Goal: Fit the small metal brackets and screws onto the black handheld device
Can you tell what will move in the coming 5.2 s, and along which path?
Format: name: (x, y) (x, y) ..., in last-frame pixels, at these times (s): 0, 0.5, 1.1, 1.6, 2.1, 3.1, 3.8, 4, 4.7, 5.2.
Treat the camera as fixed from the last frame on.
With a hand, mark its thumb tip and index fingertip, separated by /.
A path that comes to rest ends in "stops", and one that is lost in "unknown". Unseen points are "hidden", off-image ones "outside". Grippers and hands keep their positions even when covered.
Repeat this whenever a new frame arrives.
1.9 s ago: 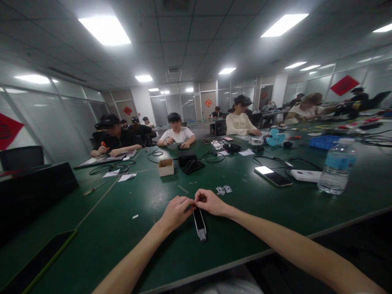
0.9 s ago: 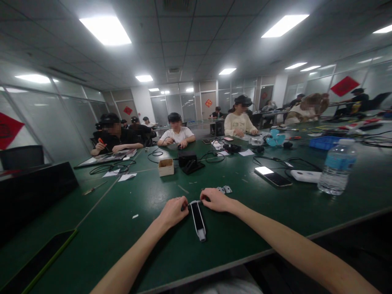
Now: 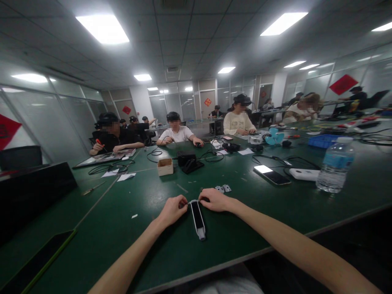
right hand: (201, 202)/(200, 203) (201, 202)/(199, 203) (205, 197)/(203, 196) (217, 191)/(215, 192) (219, 192)/(217, 192) (222, 194)/(221, 195) (220, 192)/(221, 192) (218, 190)/(220, 191) (197, 203)/(196, 205) (195, 204)/(195, 205)

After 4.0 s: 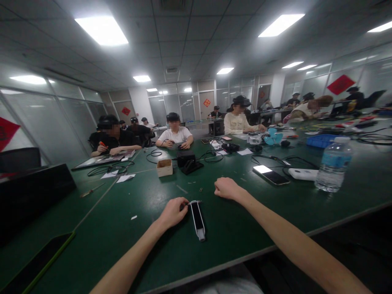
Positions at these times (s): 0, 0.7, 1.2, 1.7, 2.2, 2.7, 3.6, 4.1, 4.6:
small metal bracket: (219, 188) (219, 188) (219, 188) (219, 188) (219, 188) (219, 188) hidden hidden (211, 195)
right hand: (218, 190)/(219, 192) (196, 203)/(195, 205) (195, 204)/(194, 206) (200, 202)/(199, 203) (200, 203)/(199, 203) (199, 202)/(199, 202) (215, 190)/(212, 188) (213, 194)/(208, 194) (213, 192)/(209, 193)

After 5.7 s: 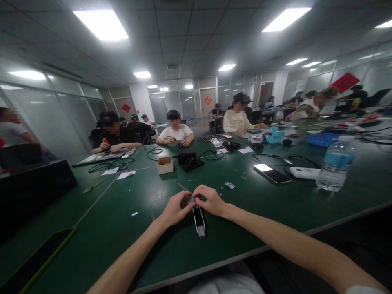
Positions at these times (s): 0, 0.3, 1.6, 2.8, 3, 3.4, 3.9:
left hand: (194, 204)/(193, 197) (184, 196)/(189, 195) (186, 201)/(186, 202) (189, 202)/(188, 203) stops
right hand: (196, 198)/(193, 199) (196, 196)/(193, 195) (199, 199)/(198, 200) (223, 188)/(220, 184) (225, 187)/(220, 186) (224, 188)/(221, 184) (214, 189)/(211, 190)

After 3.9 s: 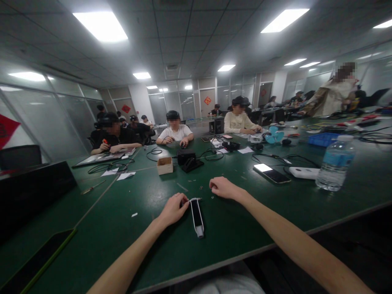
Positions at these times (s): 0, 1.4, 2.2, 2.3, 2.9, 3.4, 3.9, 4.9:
right hand: (214, 189)/(211, 190) (201, 200)/(200, 200) (203, 198)/(198, 198) (203, 198)/(198, 198) (202, 199)/(198, 199) (203, 200)/(197, 198) (201, 201)/(196, 199) (224, 188)/(221, 188)

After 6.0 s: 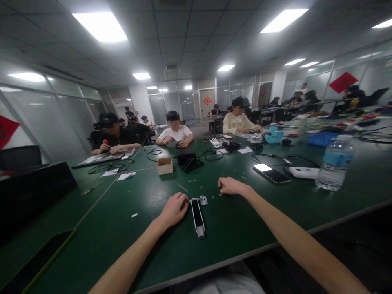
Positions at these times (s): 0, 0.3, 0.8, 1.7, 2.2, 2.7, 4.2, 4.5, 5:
right hand: (223, 192)/(220, 188) (222, 192)/(219, 187) (206, 189)/(201, 188) (202, 196)/(203, 197) (203, 200)/(202, 199) (204, 200)/(201, 200) (202, 200)/(200, 198) (202, 195)/(201, 193) (209, 191)/(206, 192)

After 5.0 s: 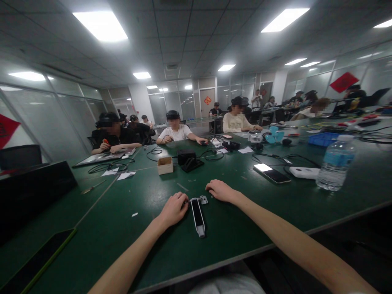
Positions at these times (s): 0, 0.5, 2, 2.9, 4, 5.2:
right hand: (209, 191)/(206, 191) (211, 189)/(207, 190) (212, 191)/(210, 192) (196, 200)/(193, 199) (201, 197)/(200, 198) (202, 198)/(201, 199)

